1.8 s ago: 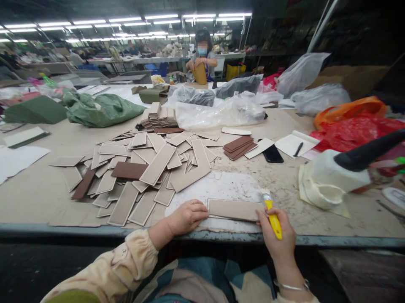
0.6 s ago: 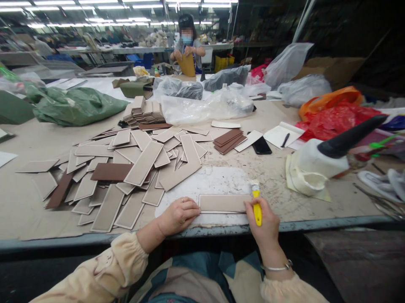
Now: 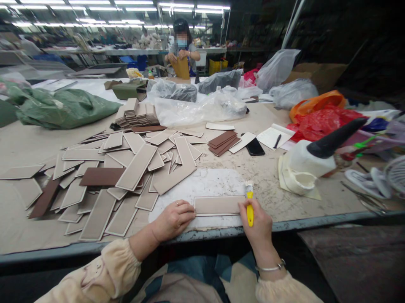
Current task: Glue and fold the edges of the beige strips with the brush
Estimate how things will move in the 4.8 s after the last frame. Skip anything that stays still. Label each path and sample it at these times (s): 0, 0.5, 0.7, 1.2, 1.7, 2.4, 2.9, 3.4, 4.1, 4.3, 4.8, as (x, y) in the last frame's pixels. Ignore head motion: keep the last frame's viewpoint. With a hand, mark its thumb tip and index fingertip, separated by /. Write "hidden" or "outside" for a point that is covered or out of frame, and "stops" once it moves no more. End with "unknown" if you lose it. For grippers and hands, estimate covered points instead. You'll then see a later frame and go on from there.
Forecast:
yellow-handled glue brush: (250, 207) (250, 207) (251, 206) (252, 206) (251, 206) (255, 206) (253, 206) (213, 215) (238, 210) (239, 207) (241, 207)
right hand: (243, 204)/(245, 206) (242, 204)/(246, 206) (243, 204)/(247, 205) (243, 205)/(248, 205) (242, 204)/(247, 205) (248, 204)/(249, 204) (248, 204)/(248, 204) (204, 229)/(207, 221) (226, 217)/(232, 210) stops

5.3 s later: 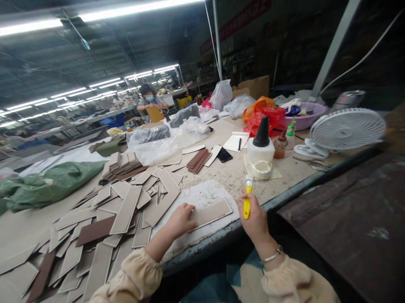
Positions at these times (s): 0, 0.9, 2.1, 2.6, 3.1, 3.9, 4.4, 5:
yellow-handled glue brush: (247, 199) (239, 207) (230, 205) (234, 201) (245, 205) (208, 216) (205, 215) (226, 208)
beige strip with white border: (209, 215) (129, 197) (104, 207) stops
brown strip with white backing: hidden hidden (200, 157) (192, 152) (206, 217) stops
left hand: (196, 225)/(196, 210) (115, 208)/(121, 208) (197, 164)/(193, 165) (183, 156)/(184, 159) (186, 214)/(187, 219) (185, 236)/(190, 234) stops
right hand: (239, 201)/(242, 197) (230, 211)/(233, 205) (226, 210)/(224, 211) (228, 207)/(228, 206) (243, 205)/(243, 204) (205, 214)/(204, 215) (201, 213)/(202, 217) (223, 205)/(224, 208)

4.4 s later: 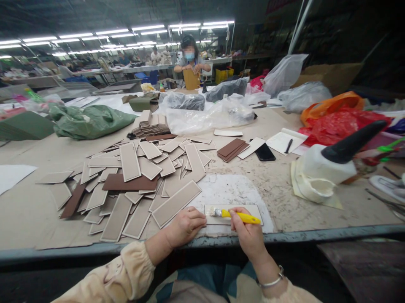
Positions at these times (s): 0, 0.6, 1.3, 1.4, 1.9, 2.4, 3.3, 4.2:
yellow-handled glue brush: (235, 215) (264, 218) (252, 221) (244, 220) (246, 221) (280, 224) (262, 224) (288, 224)
right hand: (232, 212)/(230, 215) (262, 214)/(259, 216) (251, 217)/(248, 218) (240, 216)/(237, 218) (244, 217)/(242, 220) (276, 219)/(273, 222) (257, 221)/(254, 223) (281, 218)/(277, 219)

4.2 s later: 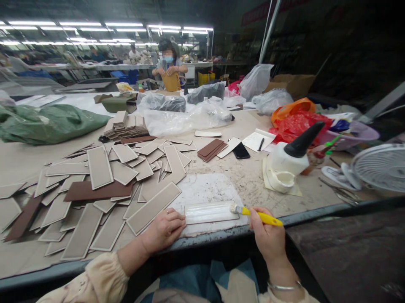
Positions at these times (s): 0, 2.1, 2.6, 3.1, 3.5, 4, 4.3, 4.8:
yellow-handled glue brush: (256, 215) hidden hidden hidden (251, 220) (253, 216) (246, 217) (260, 212)
beige strip with white border: (154, 207) (154, 207) (158, 203) (111, 167) (114, 166) stops
brown strip with white backing: (211, 212) (209, 217) (209, 217) (209, 217) (209, 217) (209, 217) (204, 217) (196, 216)
plain beige strip: hidden hidden hidden (160, 191) (165, 184) (177, 190) (214, 221) (221, 210)
left hand: (183, 225)/(185, 229) (171, 225)/(175, 218) (157, 223)/(149, 206) (122, 181)/(122, 170) (157, 199)/(160, 189) (164, 208)/(166, 196) (189, 231)/(198, 221) (180, 221)/(186, 219)

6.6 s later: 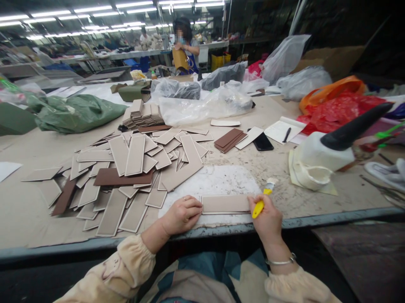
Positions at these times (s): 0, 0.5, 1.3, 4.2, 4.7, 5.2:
yellow-handled glue brush: (263, 200) (262, 199) (266, 199) hidden hidden (272, 272)
brown strip with white backing: (227, 207) (226, 206) (227, 207) hidden hidden (199, 238)
plain beige strip: (227, 204) (226, 204) (227, 204) hidden hidden (197, 243)

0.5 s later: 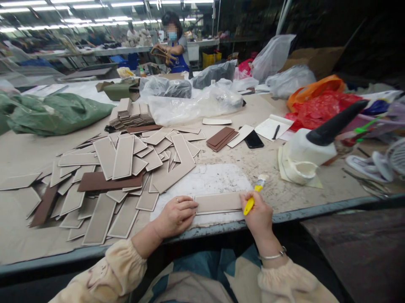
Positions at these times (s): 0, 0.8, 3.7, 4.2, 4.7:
yellow-handled glue brush: (254, 196) (257, 196) hidden hidden (262, 270)
brown strip with white backing: (219, 205) (219, 206) hidden hidden (192, 240)
plain beige strip: (219, 203) (220, 203) hidden hidden (189, 245)

